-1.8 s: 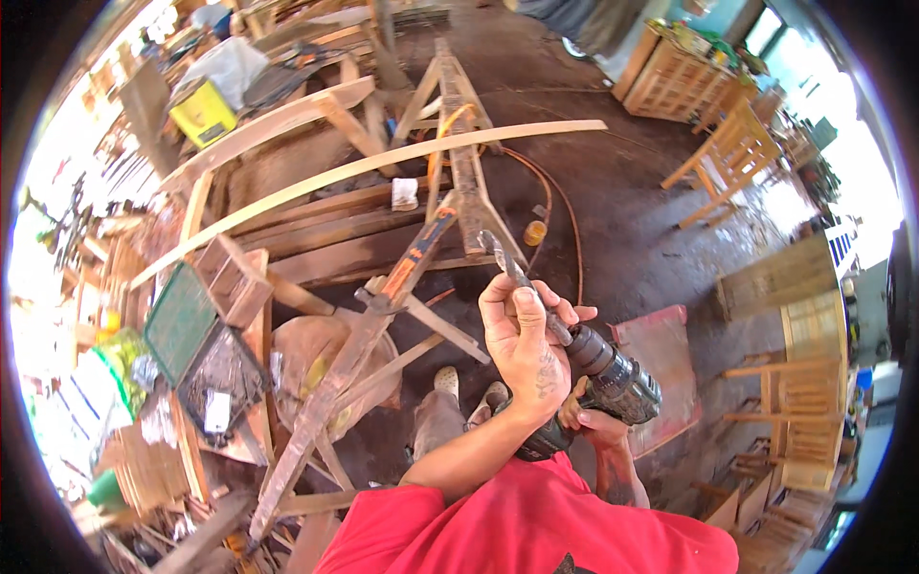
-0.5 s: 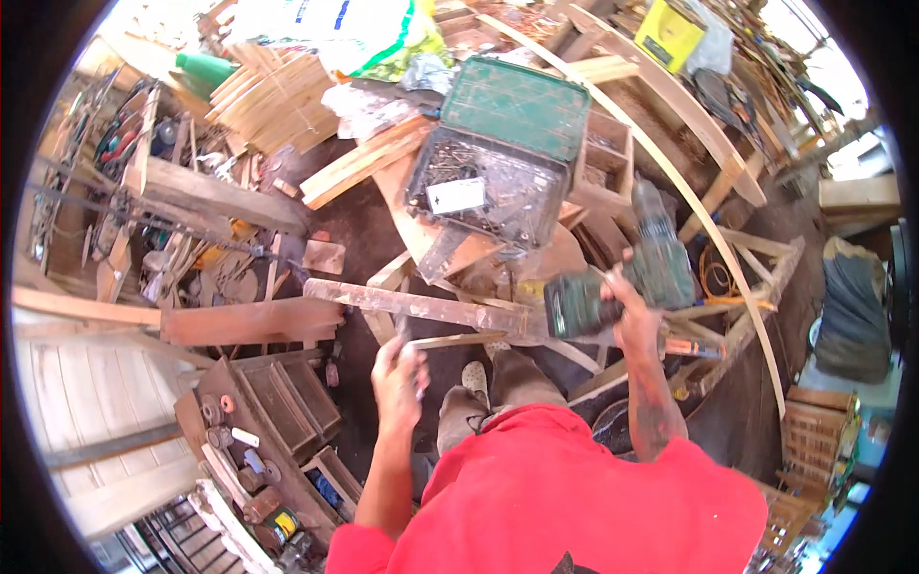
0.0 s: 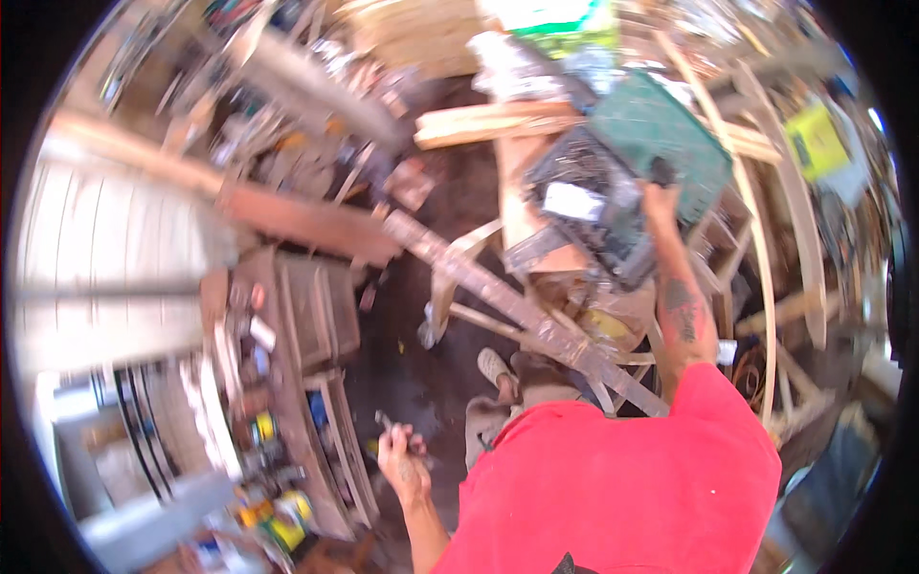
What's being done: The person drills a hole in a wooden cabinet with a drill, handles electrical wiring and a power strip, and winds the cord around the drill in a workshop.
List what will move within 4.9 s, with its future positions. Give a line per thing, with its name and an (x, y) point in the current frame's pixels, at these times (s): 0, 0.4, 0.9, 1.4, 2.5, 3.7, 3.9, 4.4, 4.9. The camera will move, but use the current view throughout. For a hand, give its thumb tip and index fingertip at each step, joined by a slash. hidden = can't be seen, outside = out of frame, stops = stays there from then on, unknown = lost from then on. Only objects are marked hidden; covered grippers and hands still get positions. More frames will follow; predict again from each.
green and black cordless drill: (646, 204) (643, 178) (618, 188) (618, 188) hidden hidden hidden hidden hidden
metal twist drill bit: (393, 430) (415, 411) (434, 395) (606, 482) outside outside outside outside outside
left hand: (397, 430)/(398, 427) (404, 409)/(419, 401) (424, 392)/(436, 384) (600, 492)/(613, 469) outside outside outside outside outside
right hand: (644, 178)/(652, 174) (628, 156)/(662, 155) (596, 213)/(620, 193) (596, 504)/(591, 485) outside outside outside outside outside

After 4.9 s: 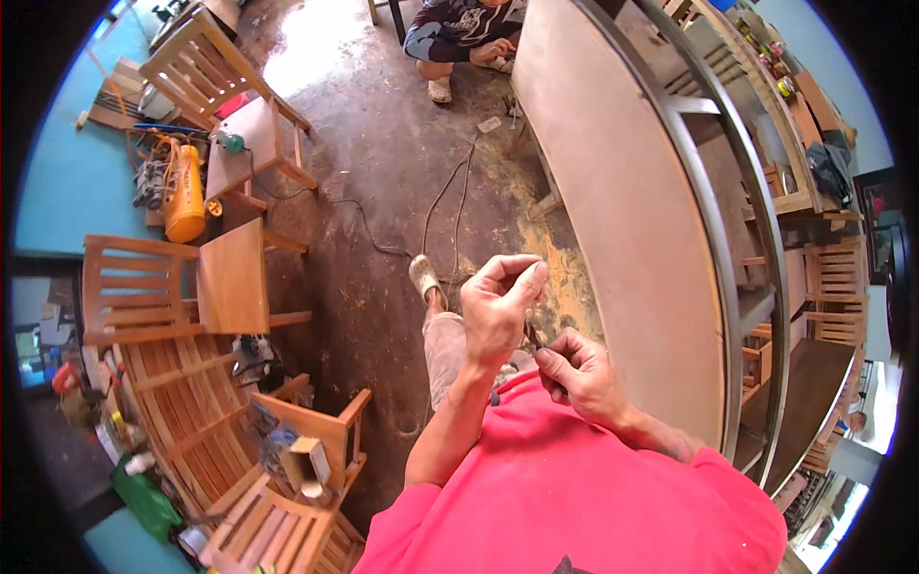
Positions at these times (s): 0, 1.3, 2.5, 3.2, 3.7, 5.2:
metal twist drill bit: (534, 337) (494, 42) (485, 42) (481, 60) (466, 127) (489, 63)
black electrical cable: hidden (520, 46) (520, 46) (520, 46) (520, 46) (497, 53)
left hand: (540, 268)/(539, 262) (463, 62)/(467, 73) (380, 133)/(380, 139) (470, 67)/(472, 72) (511, 92)/(514, 85) (492, 53)/(503, 57)
right hand: (542, 354)/(547, 364) (495, 38)/(490, 43) (485, 38)/(490, 44) (482, 56)/(485, 63) (469, 123)/(472, 131) (483, 60)/(489, 68)

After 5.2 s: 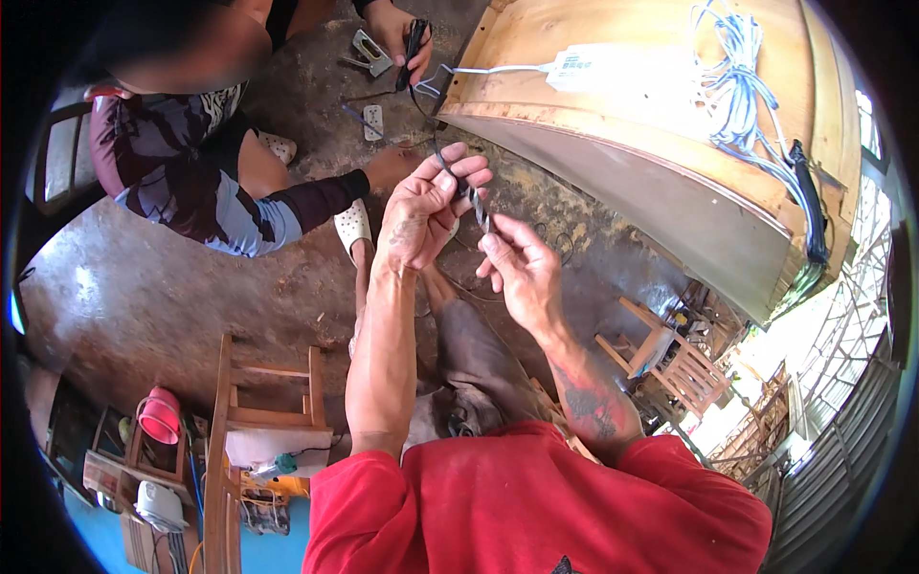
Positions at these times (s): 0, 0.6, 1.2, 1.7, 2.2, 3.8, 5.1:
metal twist drill bit: (484, 220) (485, 217) (487, 216) (488, 211) (493, 249) (686, 419) (724, 370)
black electrical cable: (437, 149) (436, 158) (440, 152) (438, 144) (433, 128) hidden hidden
left hand: (447, 175)/(460, 151) (462, 203)/(463, 160) (465, 207)/(460, 156) (467, 203)/(463, 153) (448, 183)/(436, 141) (698, 414)/(690, 411) (723, 374)/(724, 367)
right hand: (487, 241)/(487, 222) (490, 233)/(490, 216) (493, 231)/(492, 217) (495, 225)/(495, 211) (502, 264)/(500, 251) (680, 422)/(681, 417) (696, 370)/(693, 366)

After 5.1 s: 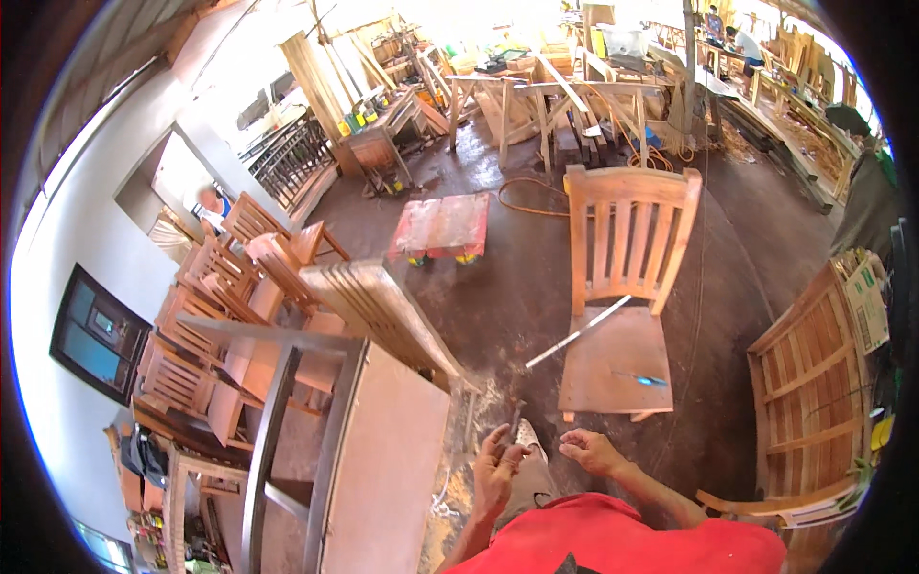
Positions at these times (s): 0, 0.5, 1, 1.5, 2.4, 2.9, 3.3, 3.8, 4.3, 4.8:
metal twist drill bit: (514, 428) (485, 327) (465, 266) (436, 153) hidden hidden (419, 122) (419, 90) (422, 80) (431, 73)
left hand: (516, 445)/(508, 427) (481, 340)/(484, 326) (470, 268)/(469, 258) (442, 152)/(450, 157) (462, 171)/(457, 180) (448, 153)/(446, 160) (423, 121)/(424, 123) (418, 88)/(423, 93) (421, 78)/(425, 83) (429, 71)/(432, 75)
right hand: (565, 447)/(566, 440) (572, 411)/(576, 412) (564, 325)/(571, 327) (529, 220)/(534, 226) (550, 165)/(555, 169) (503, 131)/(507, 134) (462, 97)/(465, 99) (456, 74)/(459, 75) (467, 79)/(469, 83) (463, 80)/(464, 84)

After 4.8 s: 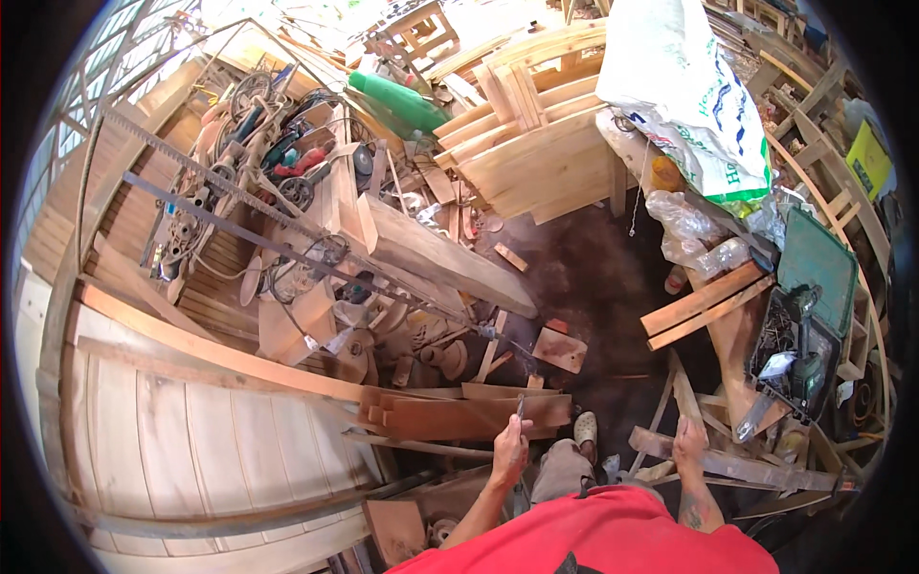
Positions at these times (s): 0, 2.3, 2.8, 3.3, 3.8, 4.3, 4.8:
metal twist drill bit: (520, 410) (479, 210) (473, 172) (407, 193) (423, 200) (420, 145) (433, 155)
left hand: (514, 420)/(534, 425) (477, 209)/(474, 217) (470, 171)/(473, 180) (408, 191)/(415, 199) (424, 198)/(434, 206) (422, 148)/(422, 148) (432, 153)/(438, 163)

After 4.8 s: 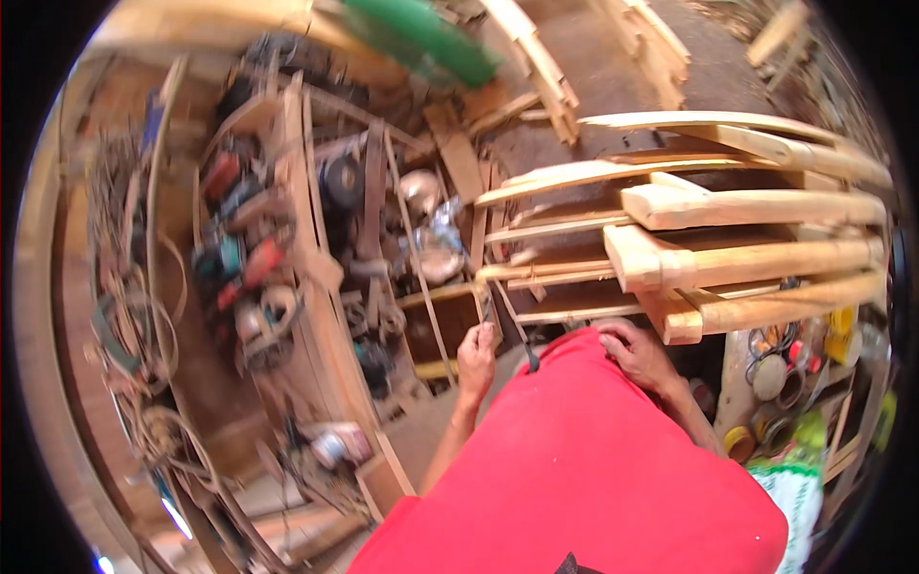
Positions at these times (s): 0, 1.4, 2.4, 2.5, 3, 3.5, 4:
metal twist drill bit: (487, 316) (507, 401) (561, 318) (566, 306) (595, 328) hidden hidden
left hand: (488, 327)/(495, 331) (509, 406)/(510, 413) (543, 342)/(527, 319) (540, 326)/(522, 305) (358, 239)/(350, 240) (352, 235)/(345, 231) (356, 239)/(350, 239)
right hand: (606, 342)/(604, 335) (597, 354)/(595, 347) (560, 328)/(555, 326) (565, 312)/(557, 315) (583, 333)/(592, 331) (624, 378)/(639, 382) (624, 378)/(637, 391)

